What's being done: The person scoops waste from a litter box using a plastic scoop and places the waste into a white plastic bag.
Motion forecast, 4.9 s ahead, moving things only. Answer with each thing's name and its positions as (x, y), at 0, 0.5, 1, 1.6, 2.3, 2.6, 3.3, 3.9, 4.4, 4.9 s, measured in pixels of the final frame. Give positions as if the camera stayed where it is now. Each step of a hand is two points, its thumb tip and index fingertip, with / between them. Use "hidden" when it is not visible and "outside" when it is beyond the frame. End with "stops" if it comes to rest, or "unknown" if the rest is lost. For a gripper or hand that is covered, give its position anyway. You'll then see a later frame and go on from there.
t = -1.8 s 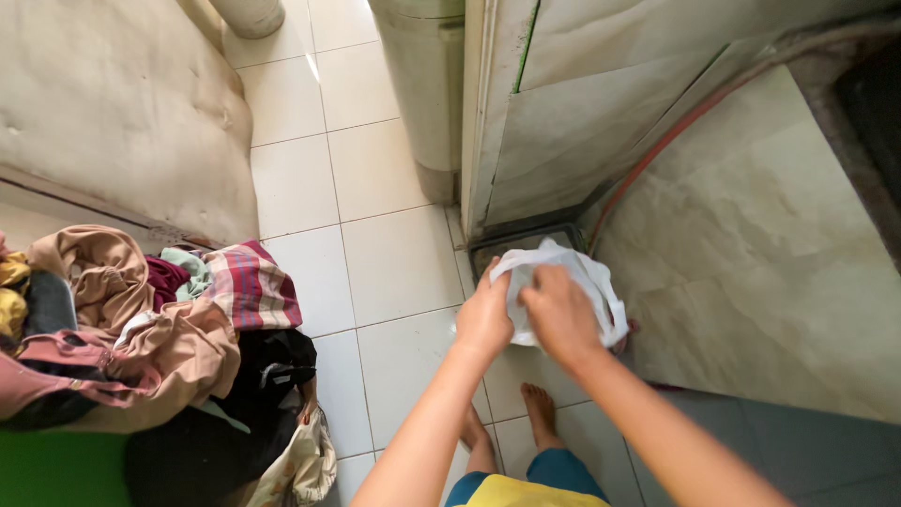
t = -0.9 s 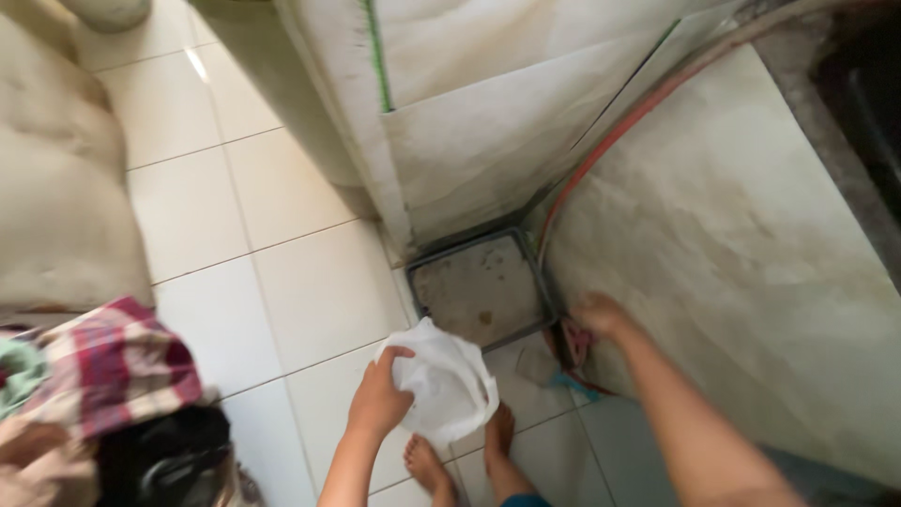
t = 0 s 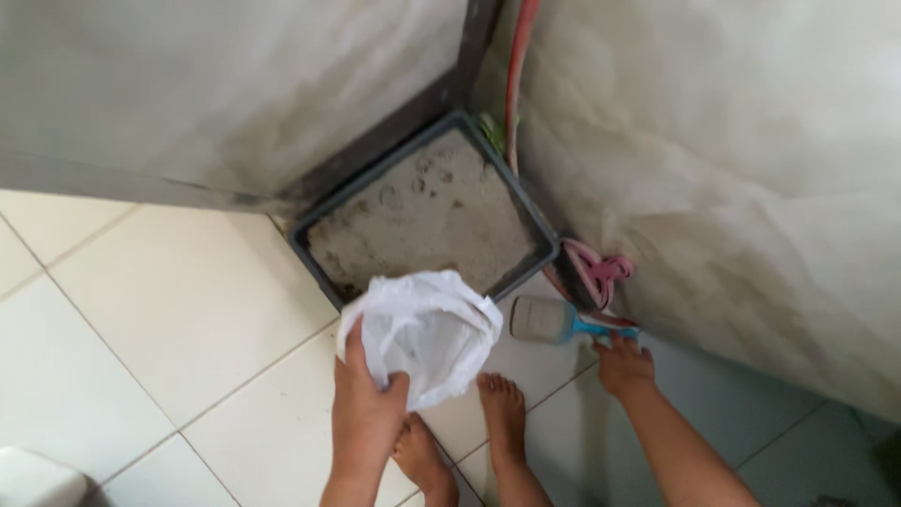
white plastic bag: (422, 338) (428, 332) (359, 357) (330, 359) (333, 342) (341, 335) (353, 345) (377, 339) (383, 325) (391, 318)
litter scoop with blue handle: (555, 321) (580, 333) (557, 353) (496, 254) (444, 236) (442, 218) (464, 243) (479, 254) (481, 254) (431, 291)
small speckled waste clump: hidden hidden hidden hidden hidden hidden (474, 241) (471, 245) (472, 241) (419, 279)
left hand: (403, 377)/(360, 315) (401, 366)/(362, 314) (339, 392)/(283, 354) (317, 409)/(251, 371) (316, 389)/(266, 336) (323, 381)/(269, 325) (339, 382)/(282, 334) (345, 358)/(309, 334) (352, 348)/(316, 299) (376, 341)/(341, 287)
right hand: (610, 365)/(599, 346) (609, 366)/(598, 365) (597, 395)/(590, 365) (530, 278)/(532, 277) (464, 253)/(464, 253) (460, 238)/(462, 237) (506, 282)/(506, 273) (524, 292)/(522, 282) (534, 286)/(532, 274) (512, 326)/(505, 297)

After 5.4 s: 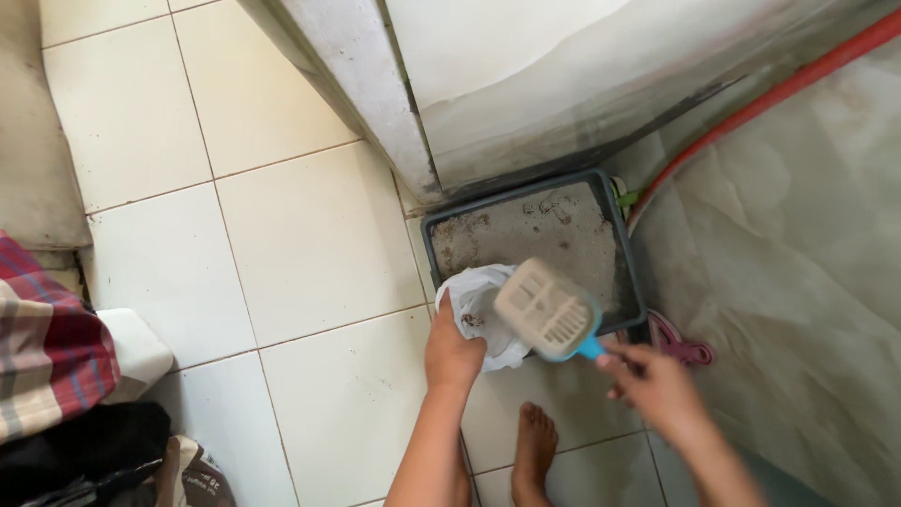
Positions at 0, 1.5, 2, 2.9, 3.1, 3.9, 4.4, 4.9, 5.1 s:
white plastic bag: (479, 313) (472, 306) (475, 310) (475, 299) (473, 306) (457, 306) stops
litter scoop with blue handle: (556, 315) (578, 266) (576, 309) (565, 275) (562, 282) (554, 299) (559, 302) (574, 301) (570, 305)
small speckled waste clump: (472, 320) (449, 302) (453, 306) (454, 296) (452, 303) (435, 310) stops
left hand: (473, 341)/(446, 287) (452, 332)/(424, 280) (456, 335)/(429, 280) (455, 326)/(432, 274) (454, 333)/(427, 280) (442, 343)/(402, 293) stops
right hand: (604, 358)/(606, 338) (598, 290)/(603, 296) (594, 323)/(597, 336) (580, 309)/(584, 300) (580, 323)/(583, 313) (585, 337)/(583, 326) (595, 343)/(593, 330) (607, 340)/(606, 327) (607, 344)/(606, 331)

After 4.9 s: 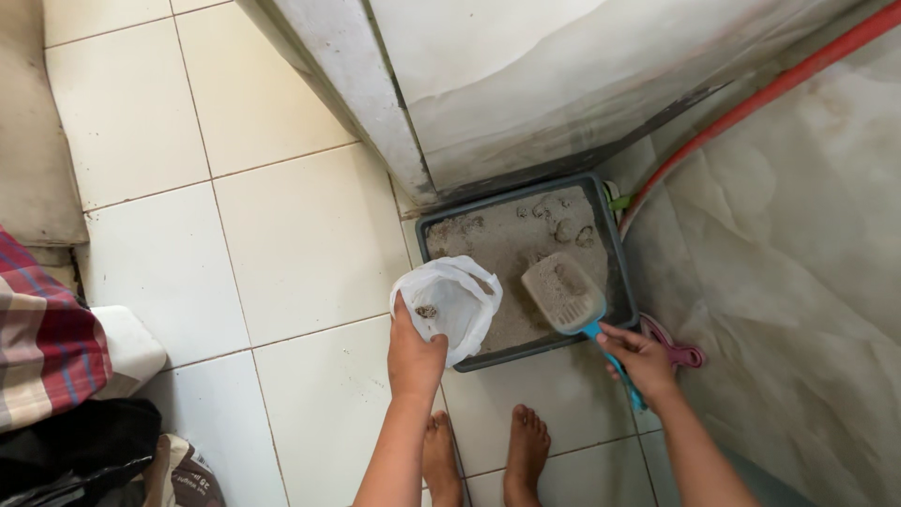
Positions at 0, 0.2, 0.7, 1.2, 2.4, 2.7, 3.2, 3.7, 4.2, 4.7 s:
white plastic bag: (448, 306) (452, 307) (455, 307) (461, 301) (469, 292) (474, 285) (481, 274) (457, 285) (453, 300) (453, 299)
litter scoop with blue handle: (570, 301) (566, 305) (563, 304) (561, 297) (598, 303) (590, 272) (562, 266) (546, 290) (546, 291) (550, 304)
small speckled waste clump: (425, 311) (429, 308) (433, 308) (445, 303) hidden hidden hidden hidden hidden hidden
left hand: (438, 339)/(396, 291) (441, 336)/(397, 288) (451, 338)/(402, 289) (462, 339)/(418, 280) (469, 332)/(424, 274) (471, 322)/(428, 265) (481, 311)/(438, 253) (459, 321)/(409, 267) (450, 340)/(403, 284) (451, 337)/(406, 279)
right hand: (602, 341)/(602, 327) (602, 345)/(601, 332) (598, 342)/(598, 330) (604, 347)/(606, 320) (607, 322)/(608, 317) (599, 294)/(604, 288) (577, 295)/(579, 285) (566, 330)/(564, 319) (579, 336)/(575, 323) (583, 344)/(580, 331)

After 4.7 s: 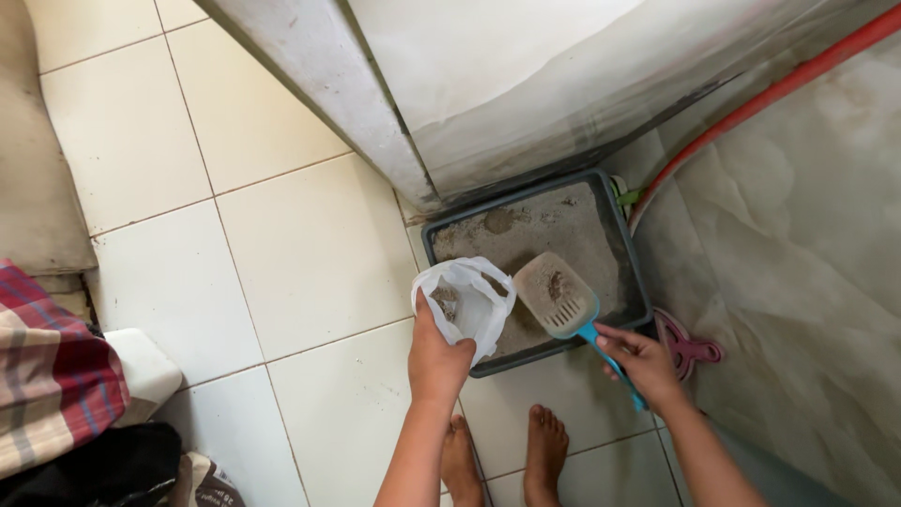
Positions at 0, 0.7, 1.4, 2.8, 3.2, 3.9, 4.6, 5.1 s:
white plastic bag: (465, 306) (467, 305) (476, 309) (478, 276) (485, 273) (468, 287) (462, 304) (463, 301)
litter scoop with blue handle: (563, 303) (572, 304) (530, 309) (576, 245) (567, 248) (574, 285) (593, 307) (574, 293)
left hand: (465, 345)/(416, 288) (470, 342)/(417, 285) (488, 349)/(436, 291) (481, 319)/(431, 261) (488, 312)/(436, 255) (478, 328)/(413, 269) (469, 345)/(409, 286) (468, 345)/(408, 287)
right hand: (600, 342)/(596, 328) (614, 346)/(610, 328) (578, 365)/(575, 340) (592, 264)/(593, 259) (584, 275)/(584, 265) (605, 333)/(601, 319) (615, 340)/(616, 331) (610, 327)/(604, 316)

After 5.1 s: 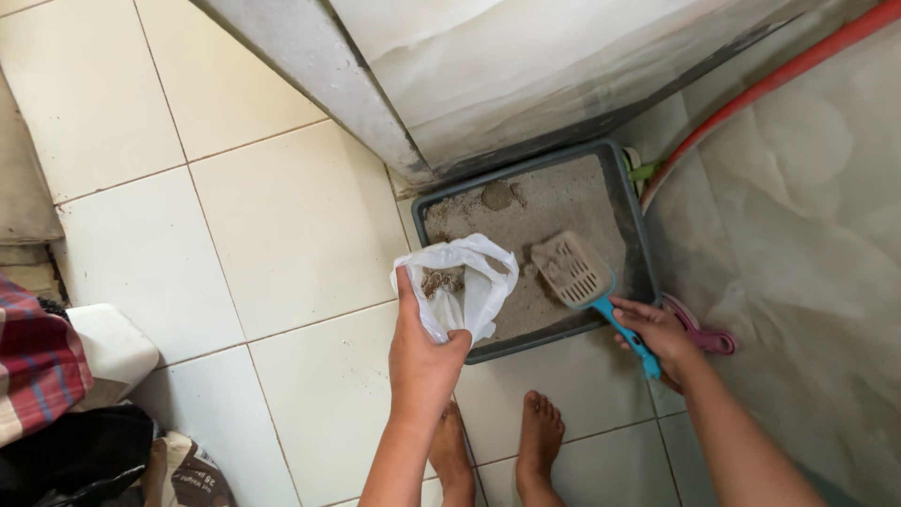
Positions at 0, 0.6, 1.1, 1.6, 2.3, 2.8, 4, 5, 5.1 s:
white plastic bag: (456, 287) (457, 292) (460, 296) (475, 293) (498, 290) (445, 293) (440, 289) (466, 300) (469, 299)
litter scoop with blue handle: (579, 277) (582, 280) (584, 285) (617, 275) (532, 306) (589, 236) (530, 230) (579, 270) (590, 265)
round brown litter clump: (496, 196) (496, 196) (496, 196) (496, 196) (496, 196) (496, 196) (515, 206) (596, 279) (607, 274)
left hand: (460, 338)/(395, 271) (463, 338)/(396, 268) (467, 340)/(402, 271) (481, 336)/(415, 266) (509, 343)/(447, 263) (448, 344)/(389, 270) (444, 336)/(390, 265) (473, 348)/(405, 272) (475, 348)/(408, 271)
right hand: (616, 316)/(610, 303) (623, 325)/(616, 308) (629, 332)/(622, 314) (684, 335)/(671, 306) (595, 362)/(579, 337) (617, 260)/(619, 256) (546, 271)/(547, 260) (624, 316)/(617, 298) (633, 312)/(625, 296)

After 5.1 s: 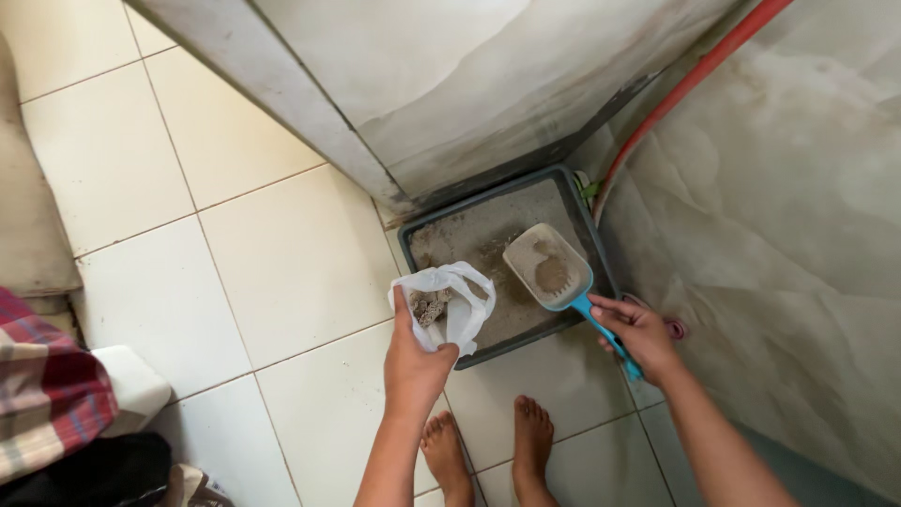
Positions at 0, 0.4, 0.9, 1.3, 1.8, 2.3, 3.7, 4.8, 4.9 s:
white plastic bag: (443, 306) (450, 303) (457, 301) (456, 303) (484, 309) (430, 316) (363, 315) (377, 319) (375, 317)
litter scoop with blue handle: (556, 275) (555, 288) (562, 278) (547, 289) (504, 300) (584, 266) (475, 327) (466, 300) (465, 297)
round brown litter clump: (552, 275) (554, 282) (557, 270) (533, 284) (466, 307) (393, 332) (332, 331) (344, 325) (342, 324)
left hand: (451, 347)/(390, 285) (457, 347)/(399, 283) (466, 342)/(406, 280) (470, 344)/(413, 280) (492, 349)/(436, 279) (439, 360)/(376, 303) (372, 352)/(308, 310) (380, 353)/(326, 307) (380, 355)/(327, 311)
right hand: (596, 313)/(590, 300) (602, 325)/(595, 311) (611, 315)/(601, 302) (602, 322)/(593, 308) (558, 345)/(537, 324) (628, 301)/(622, 288) (491, 350)/(493, 354) (467, 312)/(472, 307) (471, 315)/(476, 309)

